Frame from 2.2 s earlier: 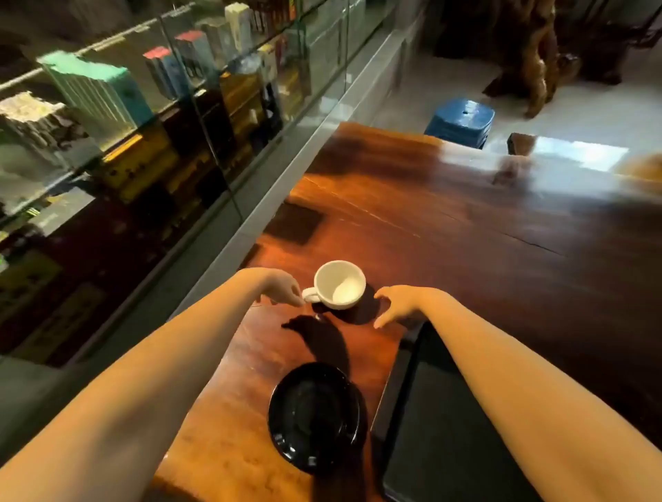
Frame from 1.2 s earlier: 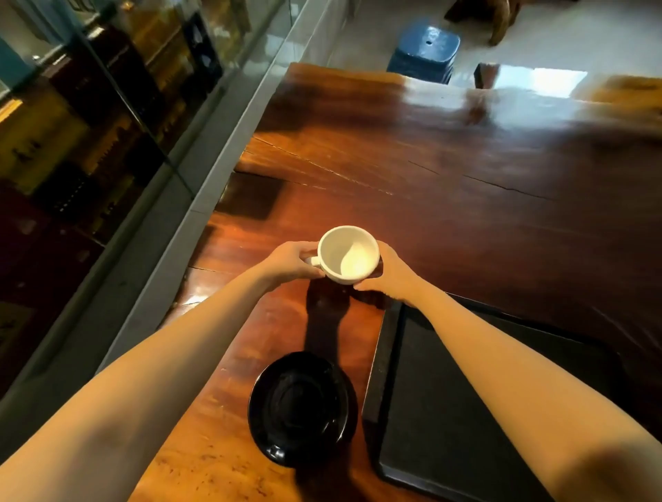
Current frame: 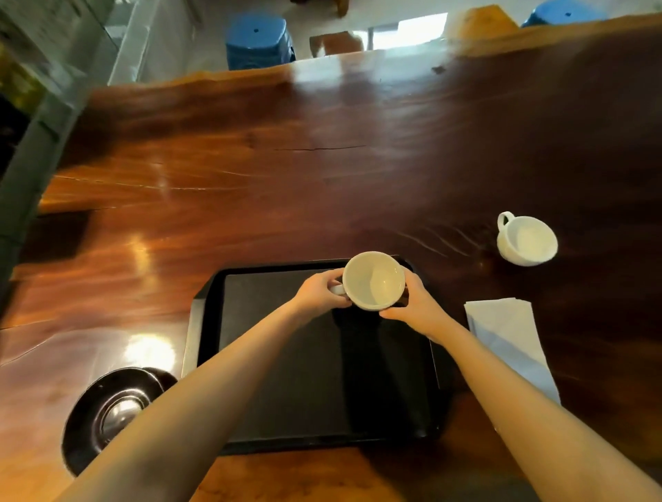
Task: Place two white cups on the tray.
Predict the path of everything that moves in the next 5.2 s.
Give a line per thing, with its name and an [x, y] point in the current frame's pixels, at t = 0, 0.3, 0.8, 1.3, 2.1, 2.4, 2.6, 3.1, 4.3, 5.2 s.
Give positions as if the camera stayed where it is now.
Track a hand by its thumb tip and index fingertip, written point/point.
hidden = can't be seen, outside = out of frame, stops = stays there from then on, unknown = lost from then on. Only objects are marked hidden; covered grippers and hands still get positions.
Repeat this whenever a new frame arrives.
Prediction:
white cup: [528, 240] [528, 240] [528, 240] [528, 240] [526, 228] [531, 229] [540, 214] [521, 142] [258, 295] [252, 297]
left hand: [352, 303]/[354, 269] [353, 305]/[351, 270] [357, 262]/[351, 239] [475, 255]/[469, 242] [492, 216]/[501, 216] [497, 217]/[505, 218] [501, 205]/[512, 204] [469, 150]/[476, 141] [236, 308]/[239, 300] [204, 312]/[214, 304]
right hand: [379, 315]/[387, 266] [380, 317]/[385, 267] [436, 301]/[425, 273] [549, 301]/[547, 275] [530, 254]/[540, 225] [530, 253]/[539, 225] [538, 244]/[547, 211] [523, 188]/[533, 128] [278, 324]/[266, 277] [286, 298]/[279, 263]

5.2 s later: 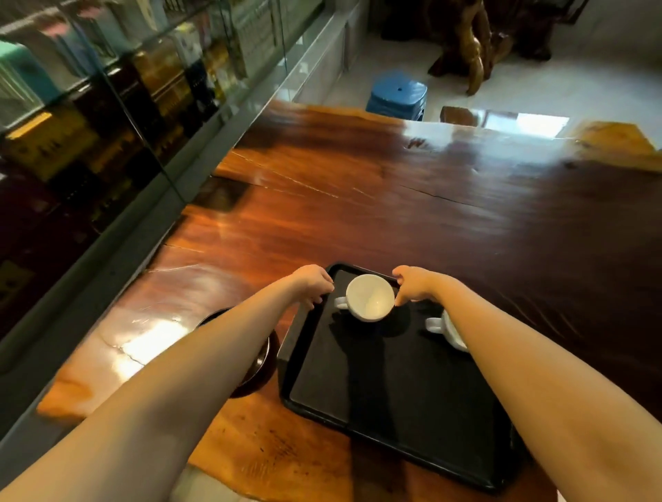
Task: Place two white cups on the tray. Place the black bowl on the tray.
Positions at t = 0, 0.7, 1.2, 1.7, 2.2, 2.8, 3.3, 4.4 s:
shallow black bowl: [255, 362] [255, 362] [224, 350] [222, 327] [311, 264] [479, 330] [458, 421] [458, 403]
left hand: [328, 288]/[332, 286] [186, 302]/[186, 302] [195, 352]/[194, 352] [192, 327]/[196, 325] [276, 260]/[283, 252] [434, 308]/[446, 297] [416, 400]/[424, 388] [417, 395]/[411, 371]
right hand: [395, 304]/[393, 275] [261, 289]/[262, 272] [251, 320]/[256, 314] [257, 301]/[251, 298] [353, 256]/[347, 251] [529, 337]/[525, 320] [505, 424]/[500, 406] [506, 399]/[499, 391]

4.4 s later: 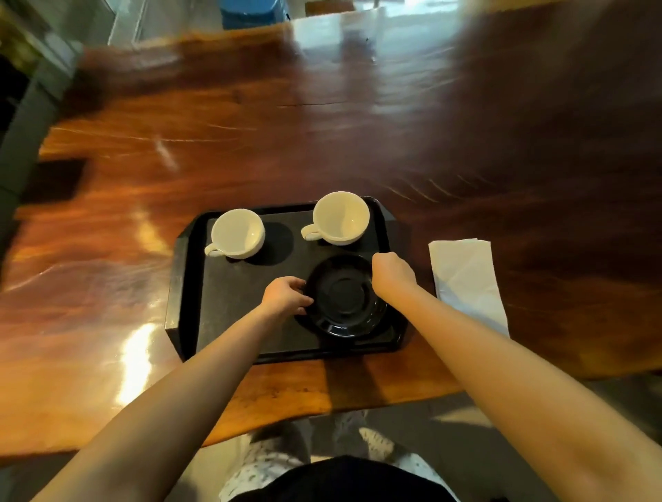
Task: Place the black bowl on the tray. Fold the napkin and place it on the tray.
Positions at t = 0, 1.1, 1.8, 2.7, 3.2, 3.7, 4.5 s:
white napkin: [468, 286] [468, 286] [467, 300] [529, 155] [481, 245] [478, 253] [478, 253]
left hand: [311, 304]/[306, 286] [443, 266]/[440, 262] [451, 276]/[426, 257] [517, 160]/[515, 152] [486, 284]/[484, 280] [473, 292]/[475, 282] [472, 292]/[477, 281]
right hand: [383, 276]/[380, 271] [487, 265]/[480, 248] [469, 255]/[459, 236] [542, 157]/[538, 152] [501, 288]/[492, 274] [467, 240]/[447, 220] [472, 261]/[456, 235]

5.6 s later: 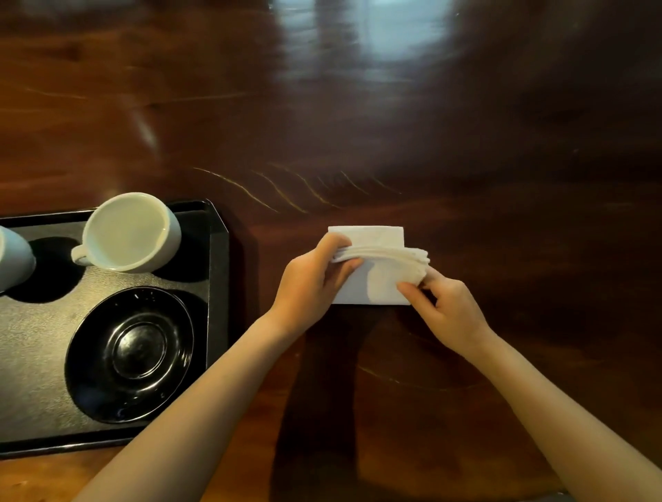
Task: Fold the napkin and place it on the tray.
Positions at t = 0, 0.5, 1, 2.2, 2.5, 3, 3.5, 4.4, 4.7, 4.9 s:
white napkin: [374, 266] [376, 256] [371, 288] [369, 289] [366, 281] [364, 268] [373, 255] [370, 253] [364, 257] [366, 257]
left hand: [362, 259]/[348, 245] [355, 242]/[329, 219] [349, 318]/[352, 299] [351, 308]/[354, 286] [341, 296]/[340, 293] [328, 254]/[329, 269] [336, 236]/[330, 240] [337, 245]/[324, 232] [347, 246]/[345, 220] [347, 246]/[340, 215]
right hand: [399, 284]/[394, 269] [406, 256]/[406, 257] [395, 326]/[392, 306] [385, 322]/[366, 300] [398, 301]/[388, 282] [391, 266]/[396, 281] [401, 256]/[402, 271] [397, 248]/[414, 245] [367, 246]/[364, 209] [365, 258]/[374, 208]

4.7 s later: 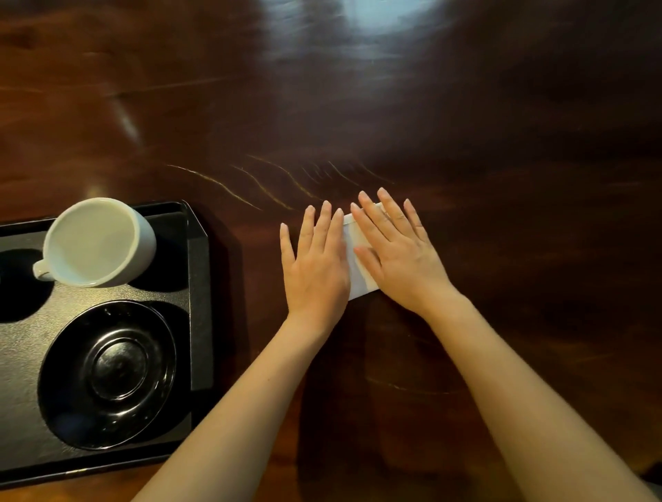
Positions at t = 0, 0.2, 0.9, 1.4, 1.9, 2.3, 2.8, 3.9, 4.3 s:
white napkin: [358, 254] [360, 254] [372, 253] [365, 247] [361, 233] [354, 247] [300, 291] outside outside
left hand: [339, 243]/[335, 215] [338, 243]/[330, 210] [367, 269]/[349, 223] [376, 295]/[357, 221] [341, 190]/[338, 184] [313, 211]/[328, 221] [236, 239]/[266, 255] outside outside
right hand: [360, 243]/[355, 202] [358, 256]/[366, 201] [385, 288]/[367, 209] [398, 255]/[393, 262] [364, 194]/[376, 198] [372, 202]/[377, 223] [334, 233]/[334, 272] outside outside/[1, 359]

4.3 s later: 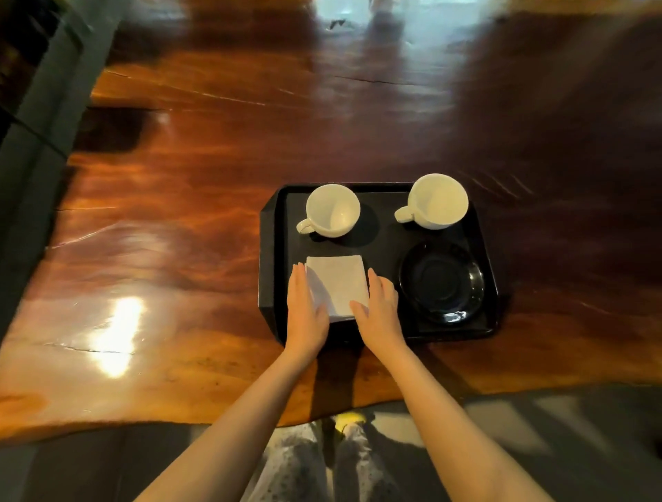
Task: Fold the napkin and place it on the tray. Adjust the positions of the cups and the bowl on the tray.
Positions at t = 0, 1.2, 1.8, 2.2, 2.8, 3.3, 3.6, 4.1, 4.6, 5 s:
white cup: [438, 202] [438, 202] [438, 202] [438, 202] [438, 202] [438, 202] [438, 202] [436, 199] [423, 197] [422, 196]
left hand: [323, 294]/[299, 263] [324, 323]/[316, 320] [335, 294]/[320, 264] [316, 243]/[286, 218] [315, 225]/[298, 190] [330, 293]/[315, 261] [335, 284]/[323, 250] [417, 233]/[396, 203] [401, 226]/[376, 200] [402, 284]/[395, 272]
right hand: [356, 298]/[372, 266] [360, 315]/[363, 309] [342, 323]/[354, 276] [351, 254]/[368, 220] [327, 231]/[357, 204] [339, 304]/[361, 259] [346, 287]/[366, 250] [430, 229]/[459, 199] [425, 223]/[453, 203] [470, 254]/[462, 248]

